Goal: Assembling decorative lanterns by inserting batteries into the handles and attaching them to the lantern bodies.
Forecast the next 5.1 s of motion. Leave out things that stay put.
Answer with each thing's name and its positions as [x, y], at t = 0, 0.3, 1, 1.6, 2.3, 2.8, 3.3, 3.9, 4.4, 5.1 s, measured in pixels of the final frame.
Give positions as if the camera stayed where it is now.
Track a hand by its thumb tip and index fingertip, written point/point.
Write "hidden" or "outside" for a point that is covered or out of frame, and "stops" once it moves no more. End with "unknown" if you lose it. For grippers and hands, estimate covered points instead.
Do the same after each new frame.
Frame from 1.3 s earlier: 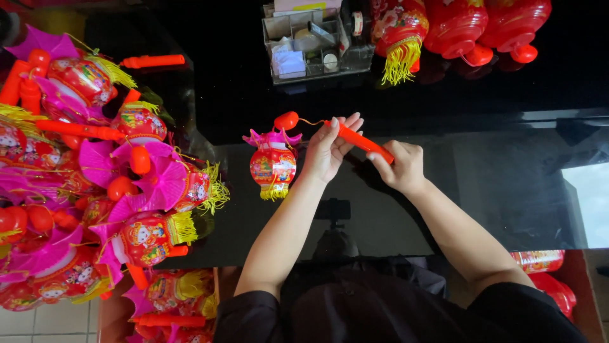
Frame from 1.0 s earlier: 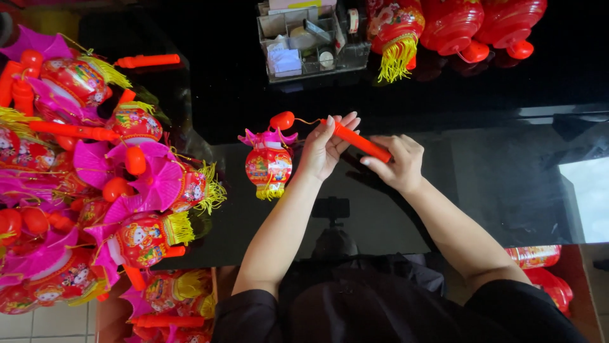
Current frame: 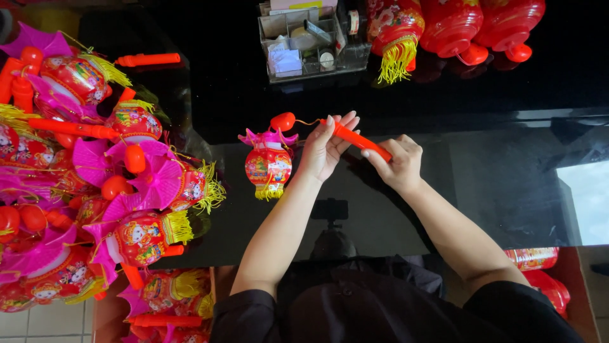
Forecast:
small red lantern with pink top and yellow tassel: [268, 166] [268, 166] [268, 166] [271, 173] [284, 167] [272, 167] [252, 182] [257, 197] [249, 174] [246, 164]
red tube handle: [361, 141] [359, 141] [362, 145] [352, 161] [383, 129] [387, 126] [362, 134] [356, 104] [377, 102] [341, 141]
red handle cap on a cord: [324, 122] [324, 121] [327, 122] [331, 130] [338, 133] [342, 136] [333, 133] [323, 130] [320, 116] [317, 114]
blue and white battery: hidden hidden hidden hidden [356, 172] [343, 148] hidden hidden [338, 119] [338, 119]
blue and white battery: hidden hidden hidden hidden hidden [351, 156] hidden hidden [353, 121] [353, 121]
left hand: [331, 116]/[341, 115] [328, 116]/[339, 114] [330, 117]/[341, 116] [320, 117]/[334, 120] [364, 130]/[376, 142] [336, 120]/[347, 126] [336, 124]/[345, 123] [315, 123]/[327, 122] [311, 107]/[322, 114] [316, 113]/[325, 107]
right hand: [364, 155]/[375, 147] [360, 154]/[369, 142] [355, 160]/[370, 137] [356, 172]/[354, 157] [392, 124]/[388, 125] [380, 132]/[382, 128] [348, 145]/[352, 139] [348, 119]/[355, 115] [371, 112]/[374, 103] [341, 149]/[342, 145]

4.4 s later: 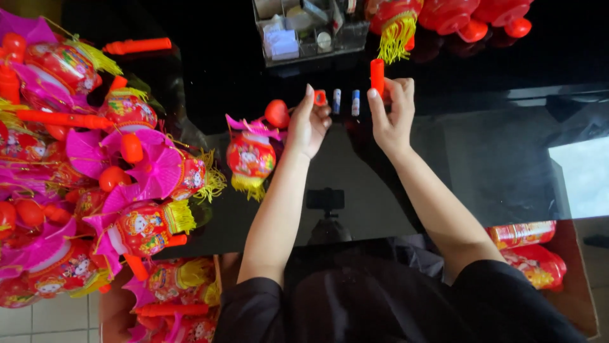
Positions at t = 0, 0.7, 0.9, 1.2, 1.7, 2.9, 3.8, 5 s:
small red lantern with pink top and yellow tassel: [251, 155] [248, 144] [248, 144] [248, 144] [248, 144] [248, 144] [248, 144] [254, 135]
red tube handle: [378, 80] [342, 122] [343, 121] [341, 117] [341, 116] [343, 114] [344, 116] [337, 113]
left hand: [310, 87]/[321, 95] [315, 94]/[323, 87] [318, 94]/[321, 88] [319, 94]/[320, 86] [318, 94]/[315, 83] [319, 95]/[318, 84] [323, 100]/[323, 84] [325, 104]/[326, 91]
right hand: [372, 90]/[375, 81] [342, 129]/[344, 125] [343, 129]/[351, 124] [342, 127]/[356, 120] [346, 125]/[351, 122] [349, 120]/[351, 127] [342, 127]/[348, 118] [345, 122]/[341, 128]

